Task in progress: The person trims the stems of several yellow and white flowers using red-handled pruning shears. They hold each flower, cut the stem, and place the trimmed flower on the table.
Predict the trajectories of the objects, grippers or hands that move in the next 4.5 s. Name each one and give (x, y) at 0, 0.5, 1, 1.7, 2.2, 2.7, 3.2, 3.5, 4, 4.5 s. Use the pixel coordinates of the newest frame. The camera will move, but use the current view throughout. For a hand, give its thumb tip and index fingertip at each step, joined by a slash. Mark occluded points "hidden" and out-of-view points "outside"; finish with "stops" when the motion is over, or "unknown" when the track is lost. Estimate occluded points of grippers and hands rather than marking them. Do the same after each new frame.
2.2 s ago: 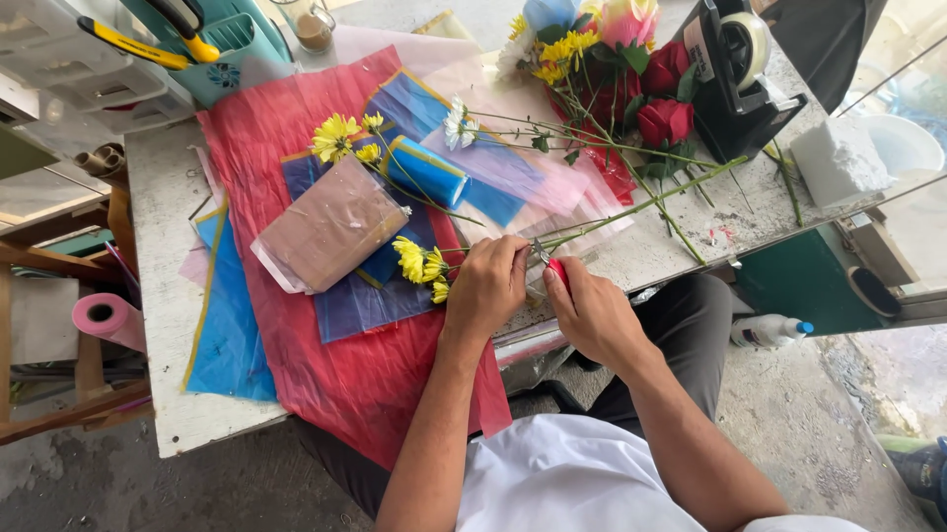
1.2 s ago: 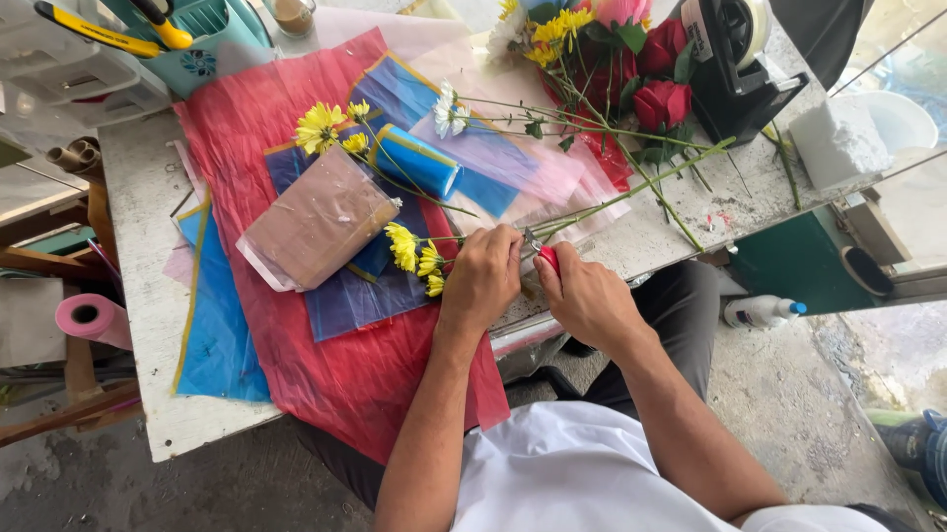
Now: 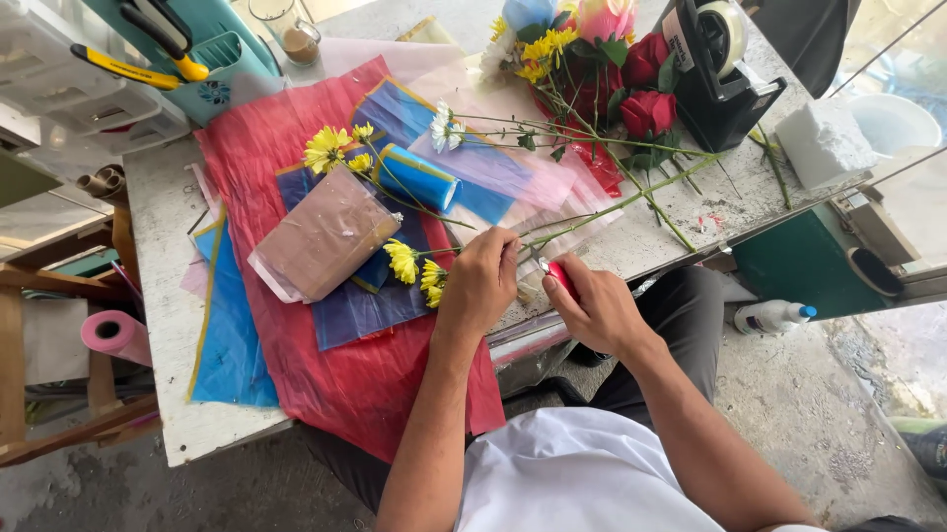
red-handled pruning shears: (558, 275) (570, 283) (568, 285) (572, 276) (580, 260) (566, 267) (570, 259) (585, 252) (576, 261) (575, 252)
long branched yellow-flower stem: (610, 210) (593, 218) (593, 218) (595, 216) (596, 208) (608, 217) (604, 224) (611, 227) (610, 236) (606, 250)
medium yellow chrysanthemum: (432, 275) (440, 224) (362, 163) stops
small yellow chrysanthemum: (434, 296) (438, 297) (438, 297) (434, 294) hidden hidden hidden hidden (444, 313) (430, 296)
large yellow chrysanthemum: (401, 262) (404, 264) (406, 266) (401, 264) (400, 260) (404, 265) (409, 271) (410, 272) (411, 279) (402, 250)
left hand: (517, 241)/(520, 245) (429, 196)/(435, 186) (418, 199)/(418, 196) (513, 260)/(509, 258) (512, 253)/(500, 256) (513, 234)/(499, 238) (535, 281)/(521, 269) (513, 285)/(505, 276) (583, 361)/(575, 364) (522, 302)/(521, 290)
right hand: (547, 282)/(553, 278) (563, 292)/(560, 283) (561, 293)/(558, 281) (567, 284)/(562, 281) (570, 264)/(562, 262) (558, 275)/(556, 267) (562, 269)/(562, 265) (575, 259)/(567, 254) (564, 268)/(572, 251) (553, 272)/(562, 246)

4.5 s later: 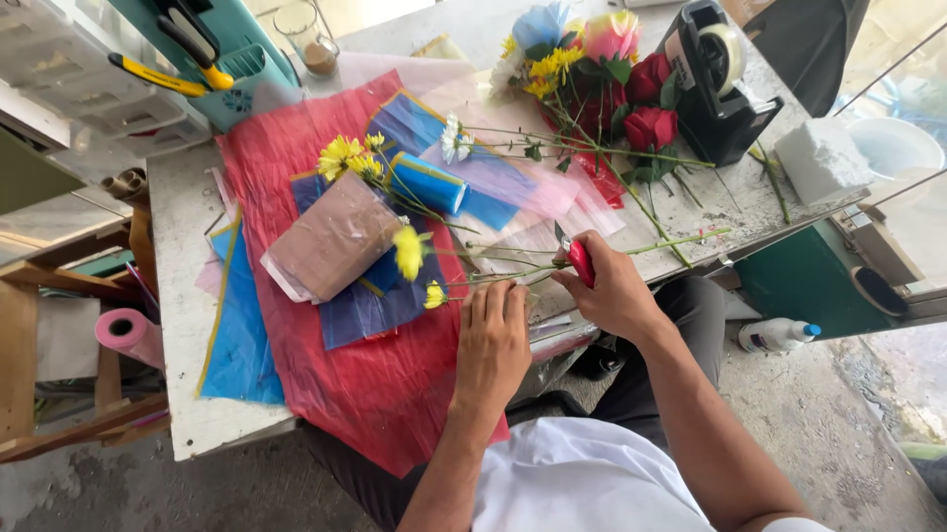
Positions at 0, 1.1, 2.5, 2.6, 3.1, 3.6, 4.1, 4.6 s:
red-handled pruning shears: (577, 257) (564, 284) (538, 275) (538, 274) (545, 260) (555, 303) (571, 307) (581, 297)
long branched yellow-flower stem: (607, 256) (590, 214) (594, 214) (596, 214) (603, 223) (604, 229) (607, 243) (607, 243)
small yellow chrysanthemum: (435, 296) (454, 294) hidden hidden hidden hidden (419, 238) (402, 198)
large yellow chrysanthemum: (408, 251) (425, 268) (430, 273) (431, 273) (430, 275) (428, 285) (441, 299) (441, 299)
left hand: (525, 303)/(523, 292) (524, 270)/(520, 270) (513, 263)/(513, 260) (514, 264)/(514, 262) (510, 265)/(511, 264) (513, 261)/(515, 257) (449, 208)/(465, 208) (441, 224)/(451, 188)
right hand: (555, 276)/(564, 251) (557, 288)/(557, 279) (536, 276)/(550, 290) (536, 276)/(549, 289) (538, 262)/(558, 279) (547, 306)/(546, 310) (565, 314)/(556, 313) (572, 300)/(566, 300)

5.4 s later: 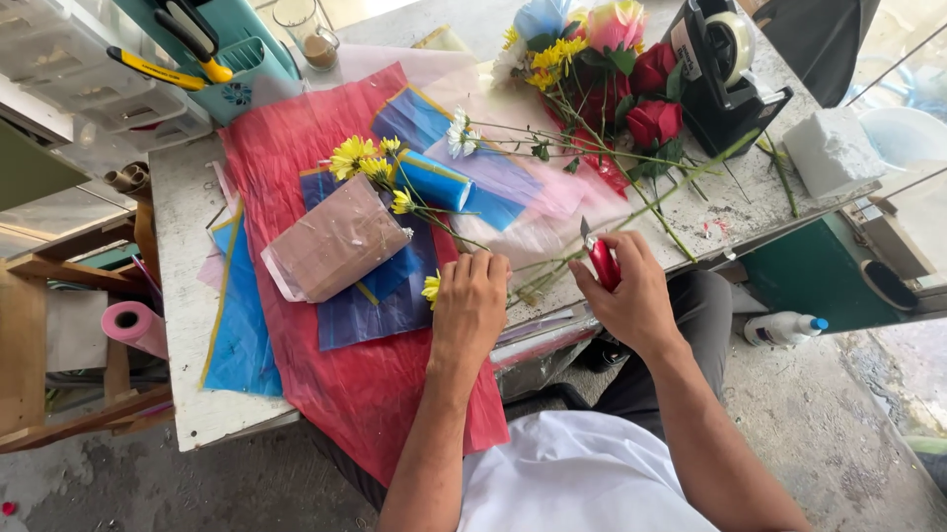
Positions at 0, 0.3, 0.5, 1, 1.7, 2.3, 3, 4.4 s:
red-handled pruning shears: (601, 260) (613, 257) (633, 264) (621, 255) (552, 274) stops
long branched yellow-flower stem: (629, 217) (643, 190) (653, 208) (656, 198) (635, 207) (626, 209) stops
large yellow chrysanthemum: (432, 290) (428, 285) (429, 284) (449, 266) (457, 280) (459, 278) stops
left hand: (509, 275)/(500, 274) (512, 263)/(504, 264) (519, 265)/(513, 263) (520, 251)/(524, 243) (522, 262)/(522, 253) (521, 262)/(521, 261) (521, 264)/(522, 270) (526, 270)/(526, 274)
right hand: (577, 264)/(595, 242) (592, 251)/(603, 241) (606, 257)/(615, 245) (600, 257)/(610, 239) (539, 278)/(547, 263) (541, 280)/(552, 279) (545, 282)/(556, 278) (546, 278)/(566, 239)

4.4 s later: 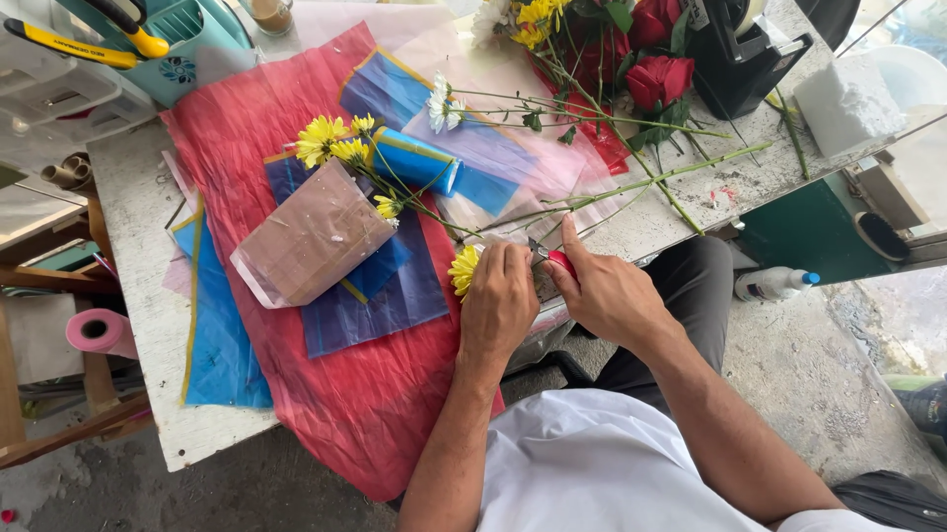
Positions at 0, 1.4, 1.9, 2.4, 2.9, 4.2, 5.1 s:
red-handled pruning shears: (555, 262) (578, 265) (621, 277) (609, 273) (660, 191) (923, 63) (615, 113)
long branched yellow-flower stem: (629, 186) (647, 195) (645, 198) (645, 198) (645, 197) (891, 29) (790, 140)
large yellow chrysanthemum: (465, 270) (467, 276) (449, 249) (327, 154) (338, 162) stops
left hand: (528, 256)/(528, 260) (526, 255)/(530, 255) (510, 282)/(534, 274) (390, 196)/(397, 182) (506, 257)/(511, 238) (506, 256)/(502, 237) (509, 258)/(507, 248)
right hand: (550, 264)/(568, 219) (569, 268)/(558, 235) (620, 249)/(587, 245) (597, 272)/(576, 265) (651, 215)/(654, 180) (890, 32)/(891, 50) (618, 127)/(615, 112)

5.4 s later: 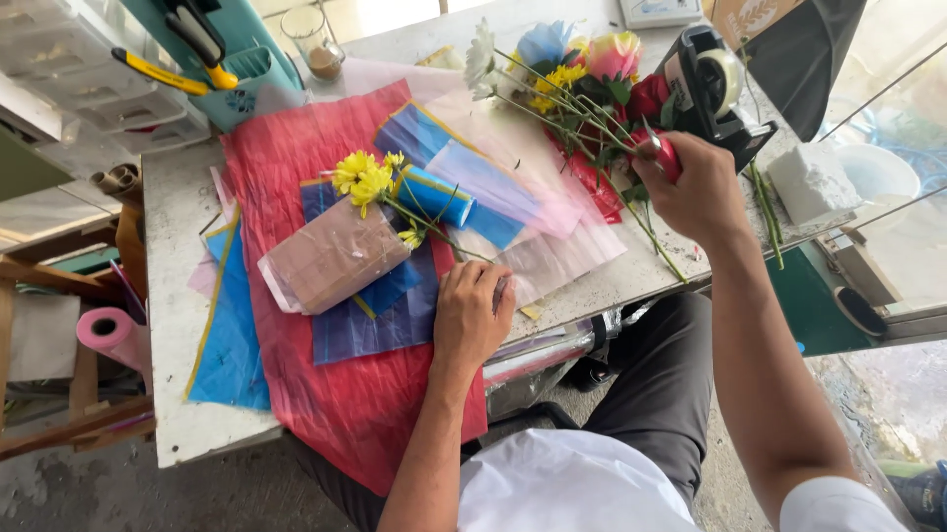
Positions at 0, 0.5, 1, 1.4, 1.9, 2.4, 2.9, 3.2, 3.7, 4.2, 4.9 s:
red-handled pruning shears: (663, 154) (667, 231) (650, 239) (660, 258) (556, 282) (550, 281) (548, 281) (560, 275) (571, 285) (550, 278) (603, 246)
leafy white chrysanthemum stem: (584, 115) (578, 233) (571, 240) (566, 247) (563, 246) (563, 243) (563, 243) (575, 239) (577, 238) (569, 242) (552, 243)
left hand: (510, 284)/(509, 276) (506, 276)/(505, 288) (521, 256)/(521, 226) (515, 257)/(513, 251) (521, 262)/(518, 261) (522, 262)/(519, 264) (523, 265)/(522, 266) (508, 270)/(513, 268) (520, 270)/(521, 268) (513, 270)/(518, 268) (506, 262)/(511, 237)
right hand: (639, 163)/(639, 152) (638, 234)/(639, 227) (634, 241)/(630, 227) (632, 265)/(635, 232) (544, 283)/(554, 289) (539, 284)/(559, 299) (539, 277)/(560, 298) (550, 278)/(573, 294) (546, 288)/(545, 264) (531, 276)/(530, 277) (573, 251)/(579, 244)

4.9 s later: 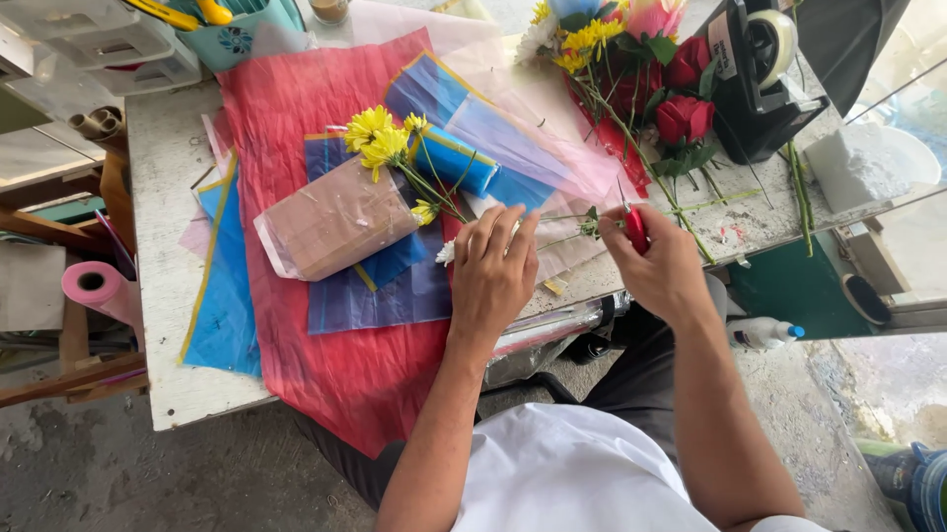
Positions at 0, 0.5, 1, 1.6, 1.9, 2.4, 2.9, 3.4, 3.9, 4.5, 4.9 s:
red-handled pruning shears: (633, 226) (619, 236) (616, 240) (644, 252) (626, 242) (622, 241) (619, 246) (617, 248) (625, 239) stops
leafy white chrysanthemum stem: (589, 223) (591, 226) (589, 230) (589, 233) (592, 237) (596, 234) (595, 238) (599, 231) stops
white chrysanthemum sprig: (445, 254) (446, 255) (442, 255) (454, 250) (452, 251) (457, 249) (455, 249) (455, 248) (454, 250) (460, 246) (518, 267)
left hand: (529, 238)/(537, 212) (536, 241)/(532, 207) (549, 225)/(541, 189) (567, 223)/(578, 214) (571, 232)/(577, 226) (582, 229)/(580, 229) (586, 232)/(580, 236) (581, 238)/(583, 234) (580, 238)/(580, 242) (593, 235)/(593, 226) (513, 217)/(524, 210)
right hand: (601, 230)/(606, 222) (608, 248)/(607, 222) (607, 250)/(607, 229) (622, 256)/(615, 239) (617, 243)/(612, 257) (614, 242)/(610, 246) (613, 241)/(611, 249) (610, 242)/(613, 257) (614, 235)/(629, 249) (621, 239)/(632, 262) (621, 243)/(626, 265)

